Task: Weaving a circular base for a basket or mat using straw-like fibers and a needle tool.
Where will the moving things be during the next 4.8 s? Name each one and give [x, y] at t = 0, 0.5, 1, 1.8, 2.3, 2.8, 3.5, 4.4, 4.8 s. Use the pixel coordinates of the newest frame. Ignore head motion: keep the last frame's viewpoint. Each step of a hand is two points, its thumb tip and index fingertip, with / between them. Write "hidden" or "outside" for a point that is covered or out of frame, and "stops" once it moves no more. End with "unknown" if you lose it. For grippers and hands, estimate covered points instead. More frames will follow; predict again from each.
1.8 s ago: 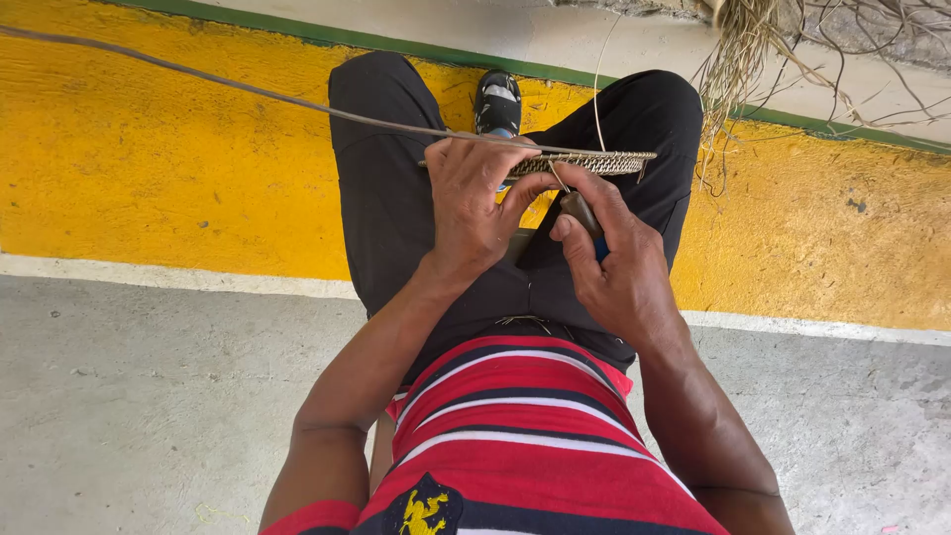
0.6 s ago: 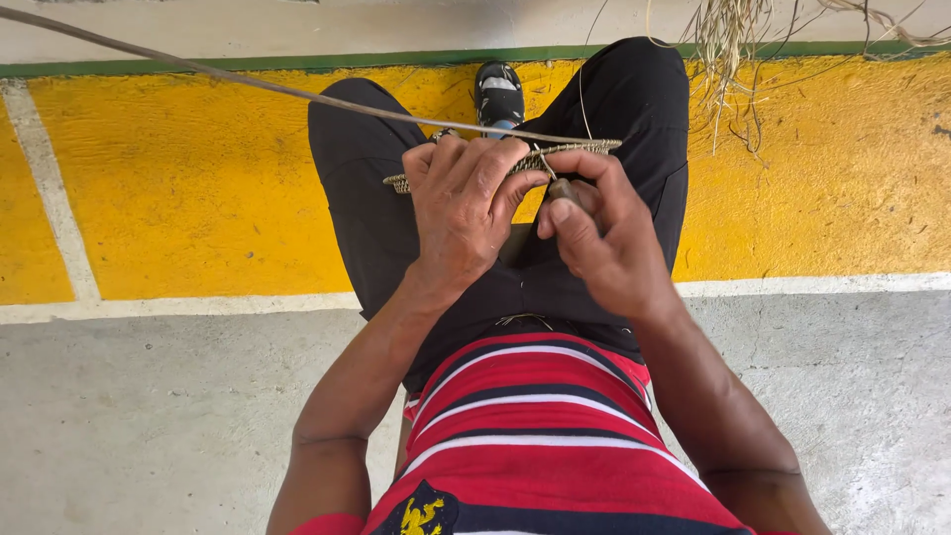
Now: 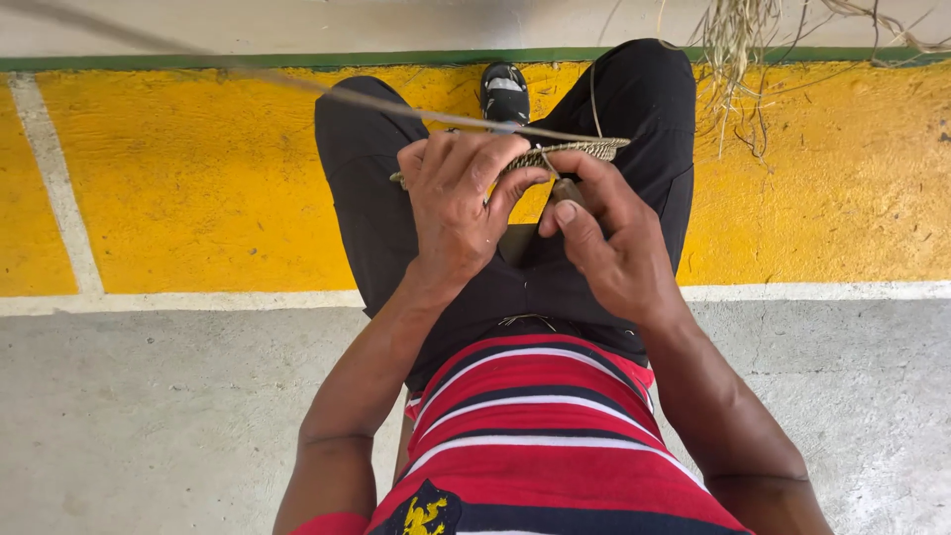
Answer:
awl with brown and blue handle: [569, 196] [568, 193] [563, 197] [560, 180] [554, 183] [547, 192] [572, 192] [559, 193] [558, 197]
thin pale weaving strand: [593, 86] [596, 79] [597, 71] [603, 62] [608, 61] [609, 55] [626, 64] [627, 65] [638, 61]
left hand: [545, 175]/[523, 141] [541, 166]/[517, 136] [536, 161]/[509, 130] [535, 163]/[511, 131] [527, 161]/[503, 126] [523, 157]/[496, 126] [549, 174]/[529, 139] [531, 171]/[516, 143] [533, 172]/[512, 142]
right hand: [564, 208]/[558, 164] [561, 205]/[556, 154] [553, 212]/[545, 155] [557, 196]/[548, 151] [544, 194]/[538, 143] [539, 201]/[526, 143] [569, 205]/[559, 159] [552, 210]/[545, 162] [549, 209]/[543, 158]

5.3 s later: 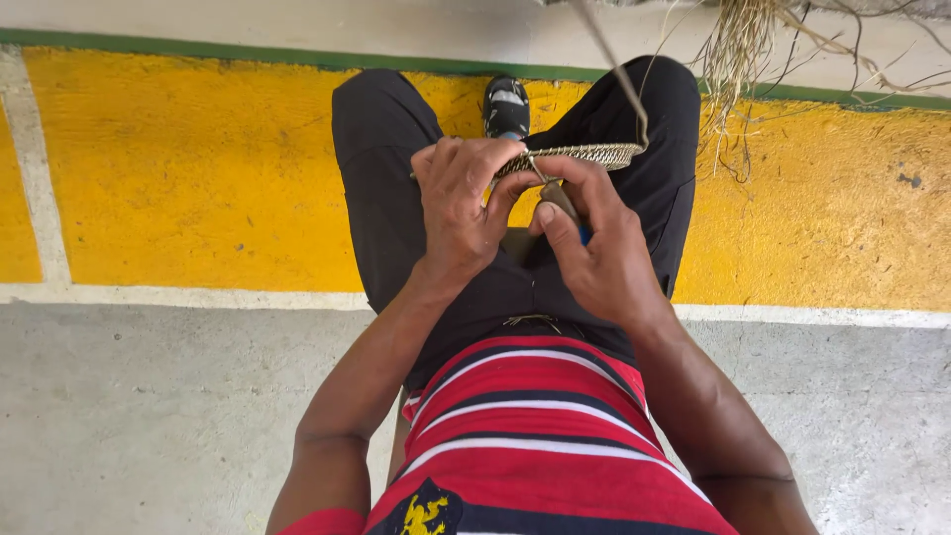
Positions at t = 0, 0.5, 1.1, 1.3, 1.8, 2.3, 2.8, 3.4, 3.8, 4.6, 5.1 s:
round woven straw base: [529, 160] [532, 159] [530, 160] [533, 162] [535, 164] [536, 160] [538, 158] [524, 105] [522, 117] [512, 137] [499, 170]
awl with brown and blue handle: [559, 201] [559, 204] [561, 202] [563, 205] [563, 209] [558, 205] [553, 204] [573, 276] [572, 332] stops
thin pale weaving strand: [649, 71] [651, 76] [647, 81] [651, 86] [652, 88] [652, 87] hidden hidden hidden [561, 8] [541, 57]
left hand: [536, 176]/[519, 144] [538, 174]/[515, 142] [542, 173]/[517, 140] [540, 174]/[517, 146] [542, 178]/[519, 150] [540, 174]/[516, 143] [536, 173]/[506, 139] [484, 89]/[448, 70] [454, 92]/[430, 75] [430, 126]/[410, 105] [430, 154]/[382, 118]
right hand: [544, 210]/[542, 166] [547, 212]/[545, 161] [554, 210]/[549, 159] [552, 218]/[549, 163] [551, 222]/[551, 169] [549, 216]/[545, 159] [542, 213]/[537, 158] [567, 296]/[563, 250] [570, 339]/[569, 319] [607, 250]/[614, 231] [568, 148]/[580, 129]

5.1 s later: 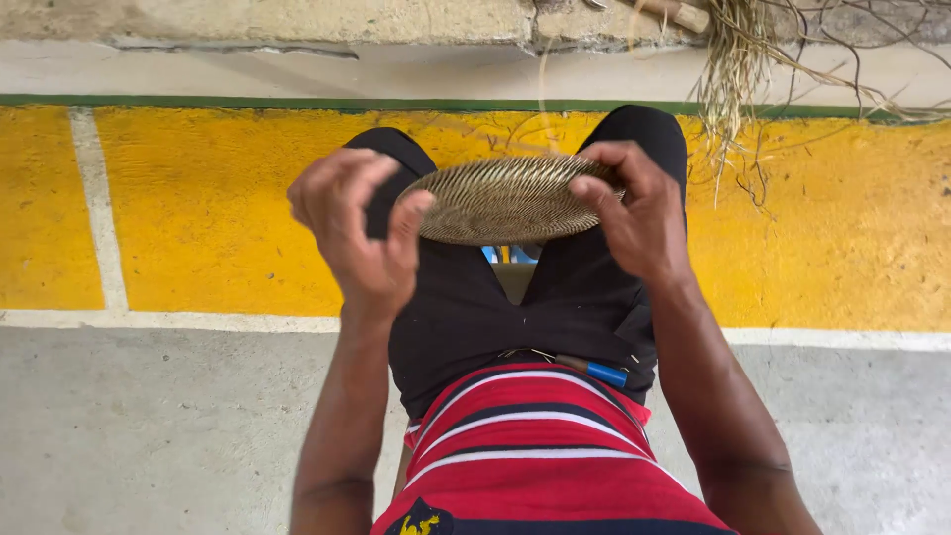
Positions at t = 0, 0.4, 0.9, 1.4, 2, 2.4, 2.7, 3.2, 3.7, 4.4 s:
round woven straw base: [508, 201] [518, 231] [508, 226] [509, 218] [519, 200] [517, 188] [512, 187] [512, 190] [513, 196] [522, 207]
thin pale weaving strand: [544, 97] [529, 206] [540, 200] [534, 158] [613, 183] [605, 108] [569, 110] [796, 69] [794, 87] [612, 224]
left hand: [437, 193]/[391, 165] [518, 272]/[515, 250] [464, 255]/[451, 233] [510, 236]/[510, 214] [526, 191]/[532, 171] [525, 161]/[556, 129] [522, 156]/[550, 131] [525, 165]/[552, 138] [525, 183]/[554, 150] [514, 209]/[538, 173]
right hand: [573, 179]/[585, 160] [558, 272]/[574, 240] [565, 252]/[548, 241] [559, 227]/[565, 202] [549, 136]/[551, 137] outside/[824, 4] [868, 168]/[903, 102] [558, 193]/[568, 181] [555, 191]/[561, 176] [558, 85]/[561, 93]

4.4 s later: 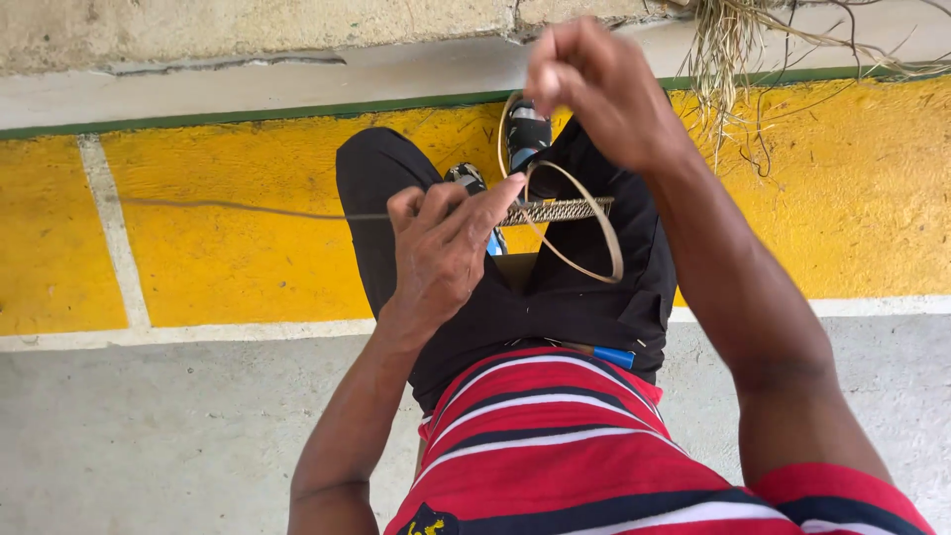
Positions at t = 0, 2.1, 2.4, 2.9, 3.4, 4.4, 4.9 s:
round woven straw base: [505, 214] [512, 196] [513, 200] [511, 183] [498, 188] [487, 196] [502, 190]
thin pale weaving strand: [602, 223] [548, 199] [564, 116] [550, 115] [536, 114] [629, 113] [507, 135]
left hand: [498, 215]/[518, 179] [508, 198]/[535, 171] [512, 200]/[537, 174] [506, 186]/[531, 168] [506, 177]/[517, 153] [503, 183]/[521, 155] [501, 197]/[529, 172]
right hand: [536, 82]/[541, 89] [528, 37]/[506, 36] [543, 149]/[521, 134] unknown

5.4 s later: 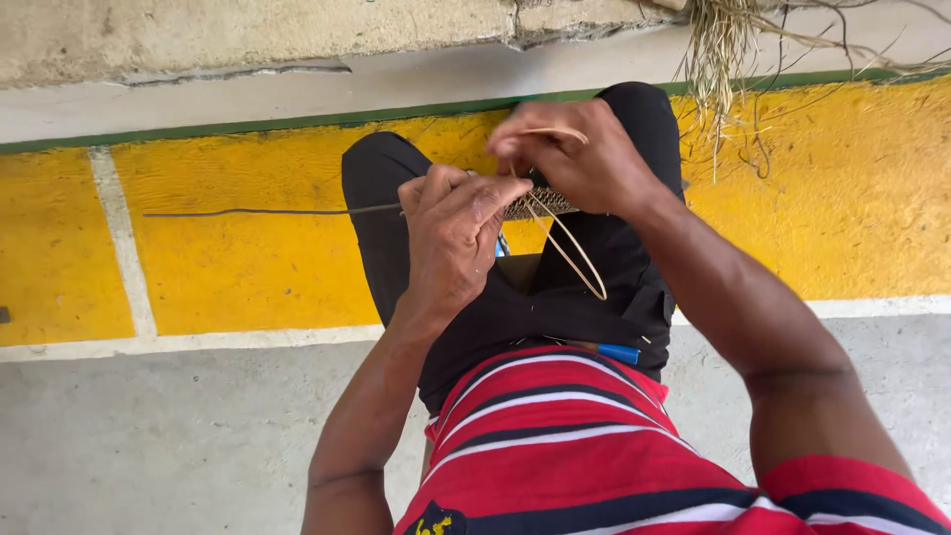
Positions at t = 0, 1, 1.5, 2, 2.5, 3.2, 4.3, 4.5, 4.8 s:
round woven straw base: [505, 204] [512, 205] [505, 208] [504, 207] [508, 207] [519, 209] [531, 210] [520, 209] [517, 208]
thin pale weaving strand: [572, 245] [485, 102] [502, 101] [529, 108] [566, 268] [542, 252] [548, 119] [549, 84] [513, 92]
left hand: [512, 206]/[524, 183] [510, 197]/[517, 176] [493, 194]/[514, 165] [495, 190]/[513, 160] [502, 201]/[516, 177] [511, 201]/[526, 182] [508, 198]/[520, 177] [504, 187]/[511, 168] [497, 184]/[515, 155]
right hand: [500, 144]/[488, 143] outside [559, 184]/[573, 157] [542, 195]/[542, 197] [510, 158]/[505, 151] [527, 145]/[510, 136] unknown

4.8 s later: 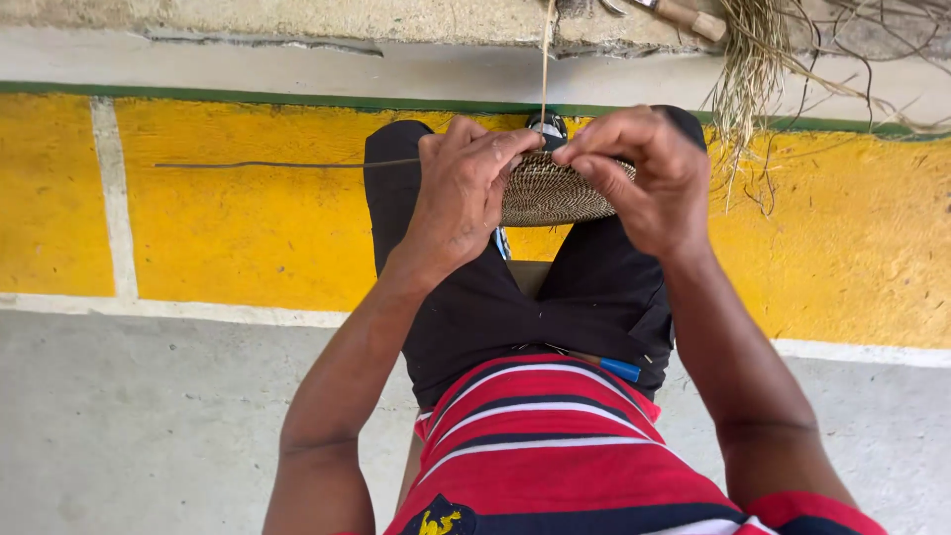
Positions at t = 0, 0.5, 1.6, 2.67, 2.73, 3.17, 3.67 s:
thin pale weaving strand: [545, 67] [675, 14] [650, 207] [566, 128] [561, 123] [543, 104] hidden
left hand: [514, 163]/[536, 135] [515, 160]/[541, 132] [548, 181]/[571, 155] [542, 184]/[574, 165] [541, 181]/[573, 163] [545, 177]/[576, 160] [530, 146]/[559, 126]
right hand: [576, 161]/[591, 141] [559, 179]/[565, 167] [578, 197]/[578, 178] unknown

